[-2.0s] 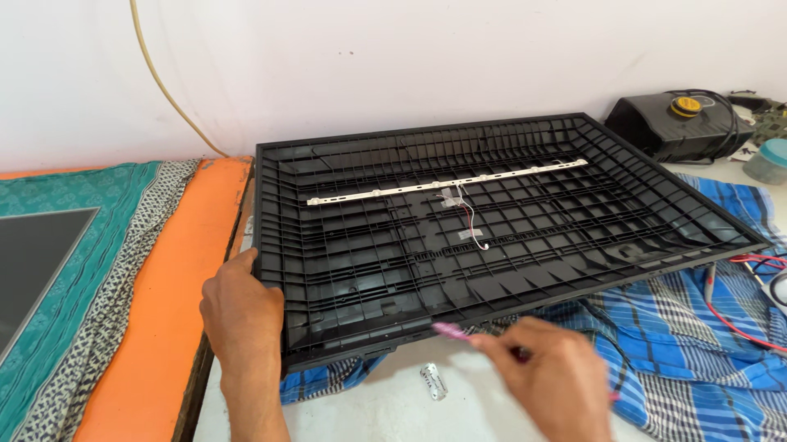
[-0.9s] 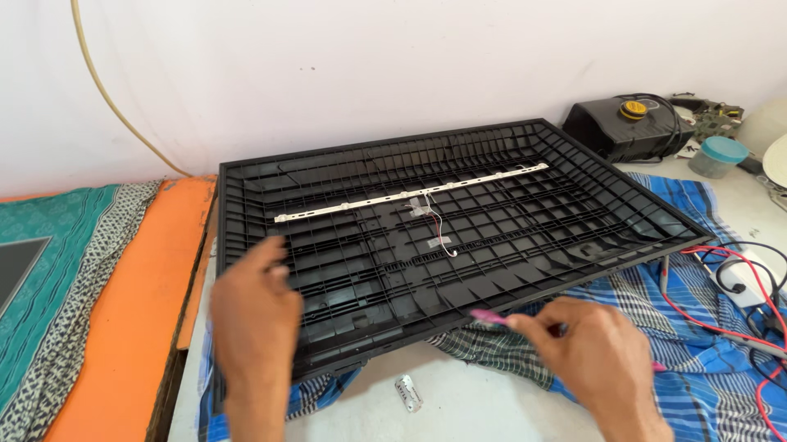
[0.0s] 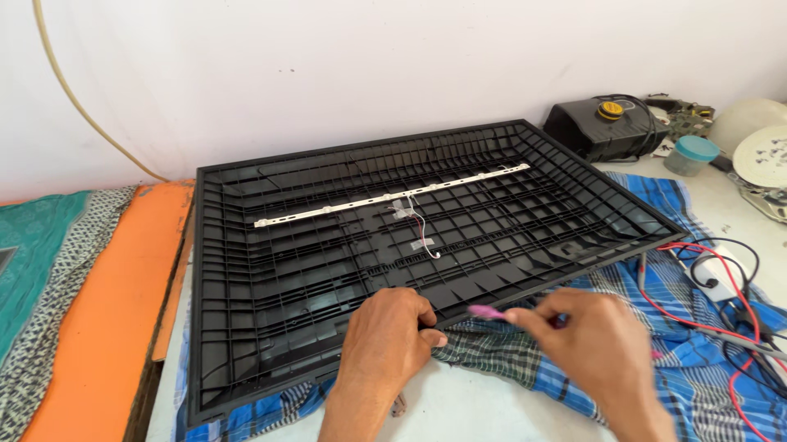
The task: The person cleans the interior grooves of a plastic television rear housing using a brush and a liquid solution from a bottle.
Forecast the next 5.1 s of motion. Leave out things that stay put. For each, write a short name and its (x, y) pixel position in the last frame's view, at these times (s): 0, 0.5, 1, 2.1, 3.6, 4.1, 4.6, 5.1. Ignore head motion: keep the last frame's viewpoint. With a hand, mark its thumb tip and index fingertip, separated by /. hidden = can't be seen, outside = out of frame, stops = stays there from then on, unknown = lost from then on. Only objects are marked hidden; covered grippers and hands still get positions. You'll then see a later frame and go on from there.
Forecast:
pink toothbrush: (535, 324) (524, 320) (542, 314) (556, 300) (574, 279) (562, 285) (561, 289) (568, 291)
right hand: (508, 314)/(541, 323) (498, 312)/(525, 315) (509, 309)/(539, 317) (535, 304)/(562, 310) (552, 285)/(582, 286) (548, 293)/(572, 285) (555, 293)/(581, 289) (562, 295)/(585, 293)

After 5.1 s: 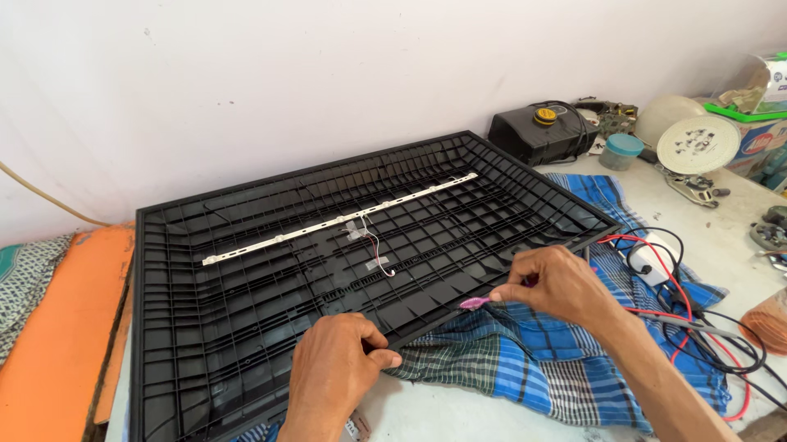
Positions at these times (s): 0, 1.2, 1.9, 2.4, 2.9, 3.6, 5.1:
pink toothbrush: (507, 292) (529, 309) (492, 340) (516, 327) (506, 336) (515, 323) (518, 321)
right hand: (501, 296)/(522, 292) (531, 321)/(526, 315) (499, 336)/(496, 331) (510, 332)/(505, 328) (519, 329)/(512, 322) (518, 328)/(511, 322) (528, 325)/(522, 312)

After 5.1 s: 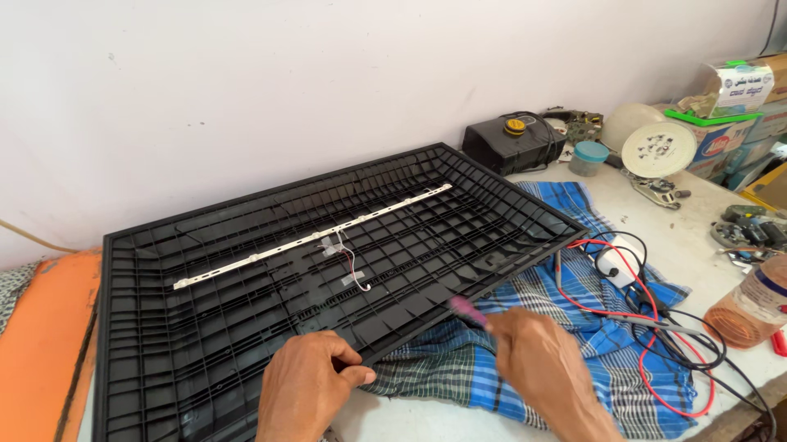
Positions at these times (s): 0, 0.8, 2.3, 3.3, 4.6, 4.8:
pink toothbrush: (491, 327) (474, 336) (485, 318) (477, 333) (524, 302) (521, 302)
right hand: (501, 330)/(495, 317) (492, 339)/(475, 317) (493, 331)/(483, 317) (494, 344)/(475, 316) (533, 307)/(522, 294) (534, 309)/(522, 294)

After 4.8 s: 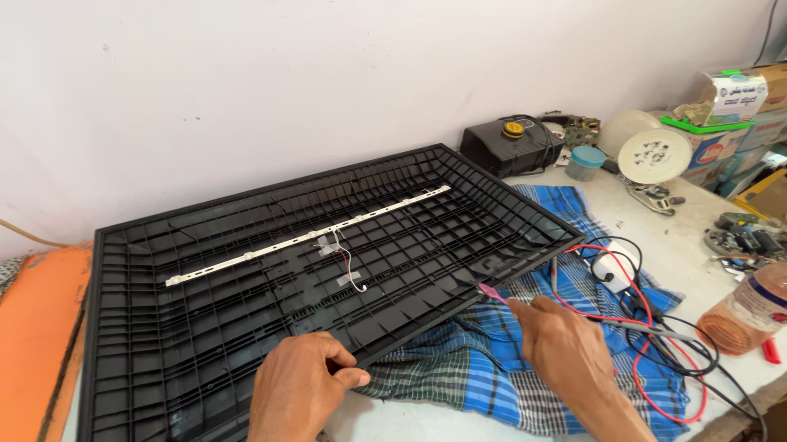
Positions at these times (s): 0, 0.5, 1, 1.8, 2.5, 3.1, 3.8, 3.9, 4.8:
pink toothbrush: (516, 308) (519, 307) (516, 300) (511, 305) (491, 314) (474, 326) (489, 316) (460, 334) (496, 312)
right hand: (529, 315)/(518, 299) (529, 309)/(516, 297) (520, 299)/(517, 285) (521, 313)/(509, 298) (505, 321)/(491, 305) (486, 338)/(475, 309) (482, 337)/(474, 312) (478, 342)/(466, 311) (489, 337)/(480, 306)

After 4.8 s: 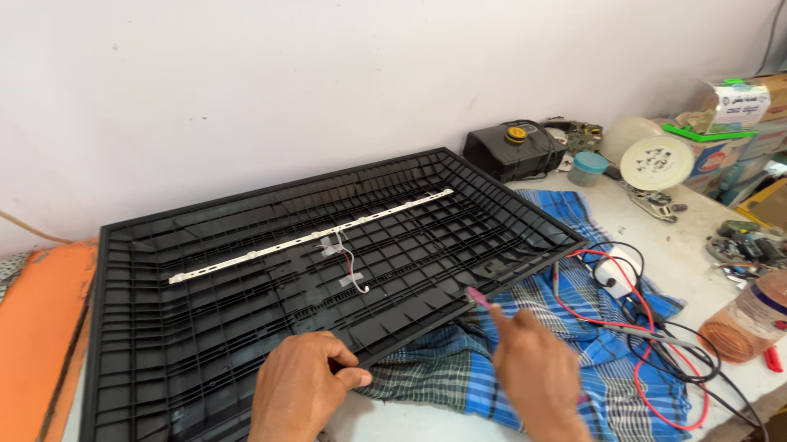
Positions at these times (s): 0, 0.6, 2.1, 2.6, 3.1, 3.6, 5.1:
pink toothbrush: (502, 318) (509, 305) (513, 308) (512, 312) (502, 317) (510, 312) (530, 303)
right hand: (494, 343)/(486, 311) (513, 328)/(496, 298) (519, 317)/(505, 304) (521, 318)/(508, 305) (516, 324)/(503, 308) (515, 323)/(503, 306) (546, 310)/(536, 288)

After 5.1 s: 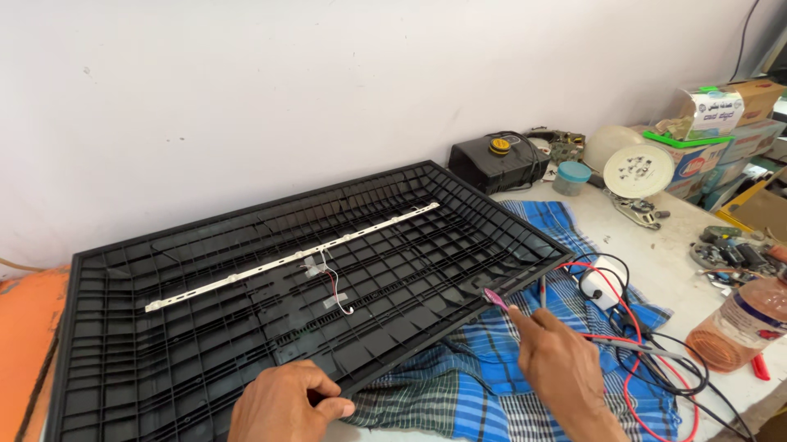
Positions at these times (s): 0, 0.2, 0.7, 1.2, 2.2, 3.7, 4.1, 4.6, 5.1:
pink toothbrush: (516, 317) (528, 311) (529, 315) (565, 289) (588, 273) (583, 291) (591, 276) (579, 279) (579, 285)
right hand: (532, 324)/(523, 301) (537, 322)/(526, 303) (539, 327)/(528, 302) (572, 308)/(558, 286) (584, 287)/(573, 270) (584, 299)/(576, 289) (591, 289)/(581, 269) (585, 288)/(559, 264) (580, 291)/(558, 268)

